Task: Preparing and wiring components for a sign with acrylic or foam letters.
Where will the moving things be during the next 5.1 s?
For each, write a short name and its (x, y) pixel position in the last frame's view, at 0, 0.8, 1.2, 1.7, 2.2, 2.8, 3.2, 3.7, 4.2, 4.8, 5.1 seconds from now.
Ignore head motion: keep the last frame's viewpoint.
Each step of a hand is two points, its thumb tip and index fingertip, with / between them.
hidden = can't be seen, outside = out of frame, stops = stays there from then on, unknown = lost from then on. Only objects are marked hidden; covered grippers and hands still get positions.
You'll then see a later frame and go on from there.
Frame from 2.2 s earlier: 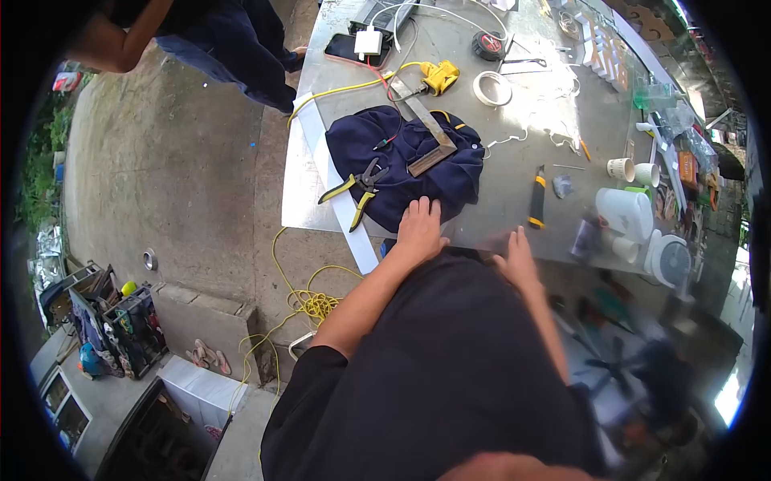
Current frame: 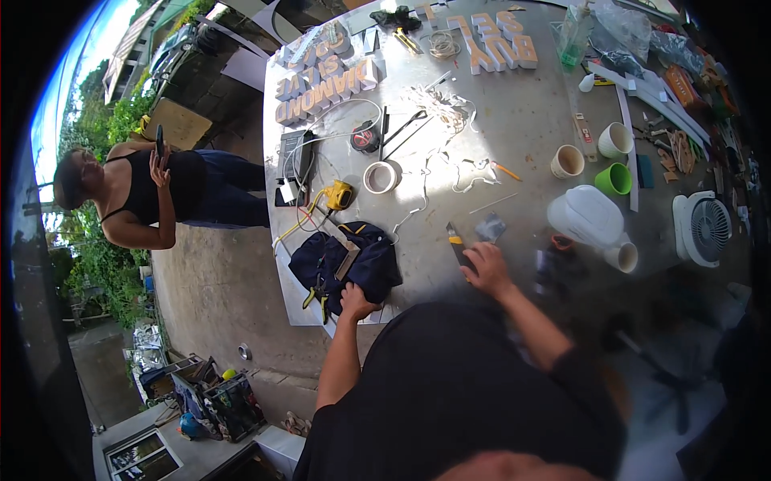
left hand: (381, 309)/(356, 283) (379, 308)/(353, 281) (382, 307)/(355, 280) (390, 309)/(367, 282) (393, 309)/(370, 284) (393, 308)/(370, 283) (393, 308)/(371, 284) (395, 308)/(377, 284) stops
right hand: (463, 268)/(466, 251) (458, 273)/(465, 252) (454, 279)/(465, 247) (461, 279)/(473, 244) (463, 279)/(476, 245) (463, 278)/(476, 245) (465, 280)/(477, 246) (471, 275)/(483, 240) stops

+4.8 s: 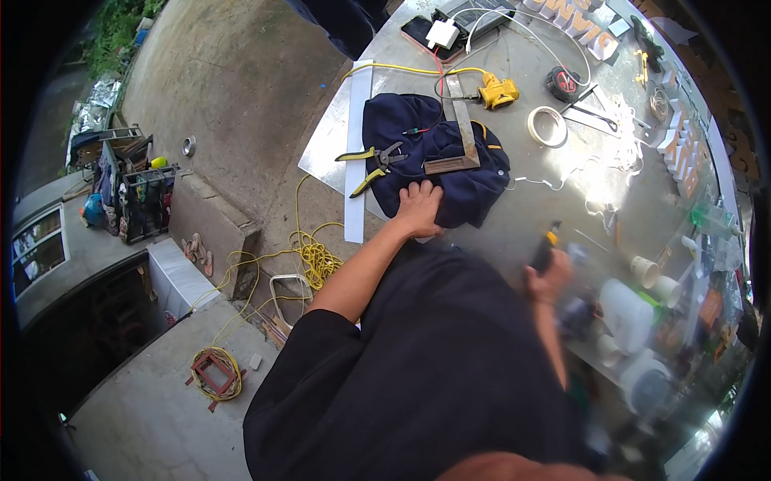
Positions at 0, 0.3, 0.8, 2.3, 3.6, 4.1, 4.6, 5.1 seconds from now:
left hand: (437, 233)/(437, 196) (437, 232)/(438, 196) (432, 232)/(428, 196) (427, 232)/(420, 191) stops

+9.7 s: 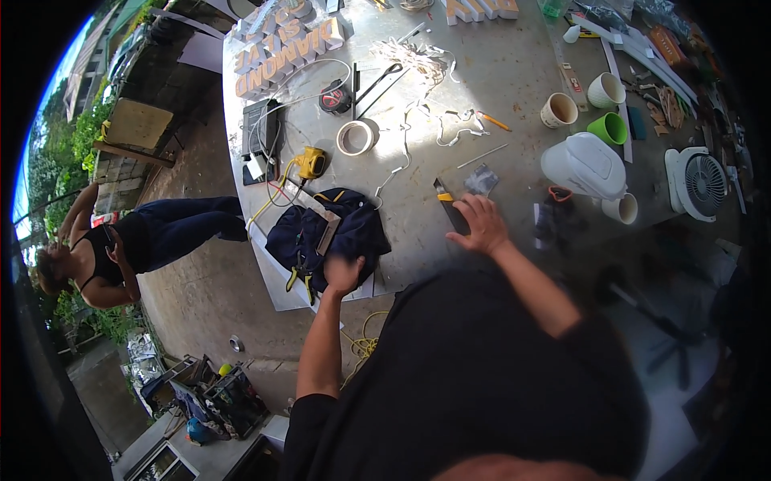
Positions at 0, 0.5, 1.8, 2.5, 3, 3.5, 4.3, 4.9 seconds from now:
right hand: (449, 235)/(457, 203) (450, 235)/(457, 203) (340, 367)/(345, 368) (309, 373)/(320, 366) (453, 252)/(460, 245) outside (428, 253)/(417, 255) (465, 210)/(470, 182)

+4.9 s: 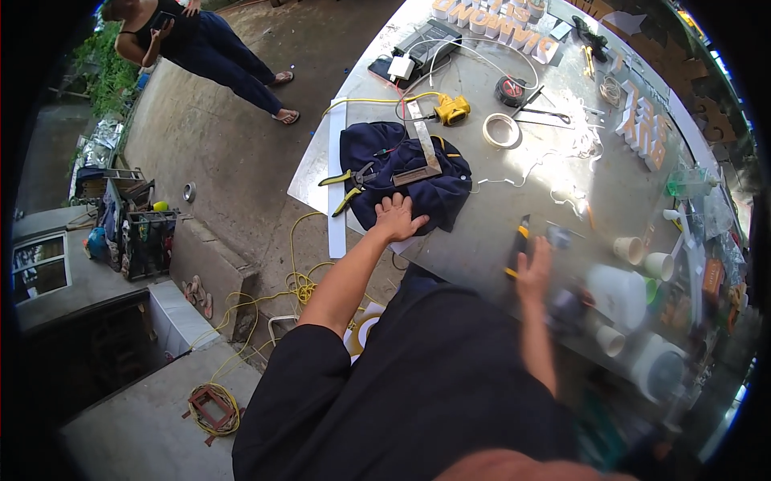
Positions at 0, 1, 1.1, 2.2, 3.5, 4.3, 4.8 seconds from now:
white power adapter with cable: (400, 67) (405, 70) (406, 70) (404, 88) (449, 80) (460, 87) (455, 92)
left hand: (427, 221)/(407, 206) (419, 72)/(391, 65) (420, 74)/(392, 67) (422, 108)/(386, 73) (481, 105)/(419, 49) (493, 118)/(431, 63) (482, 108)/(426, 66)

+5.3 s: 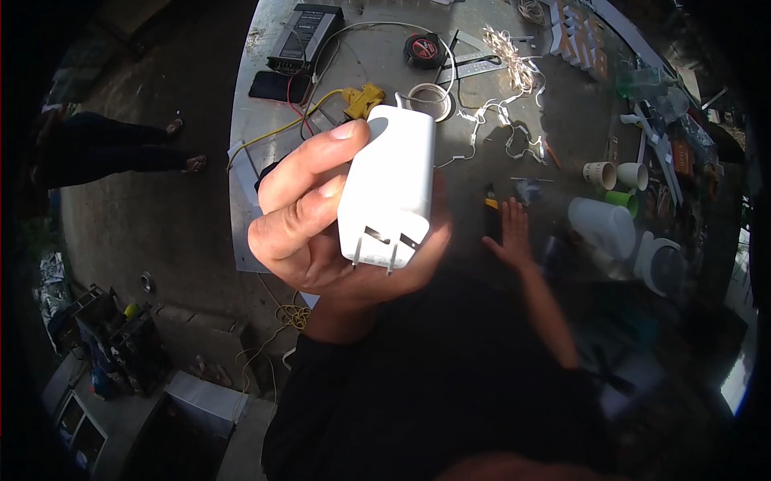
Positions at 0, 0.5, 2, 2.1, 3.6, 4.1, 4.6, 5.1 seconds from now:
white power adapter with cable: (388, 185) (431, 174) (396, 185) (400, 181) (412, 200) (414, 199) stops
left hand: (434, 173)/(319, 188) (465, 177)/(390, 141) (423, 168)/(347, 177) (410, 165)/(336, 185) (427, 172)/(370, 175) (427, 176)/(372, 170) (435, 177)/(369, 175) (442, 173)/(372, 171)

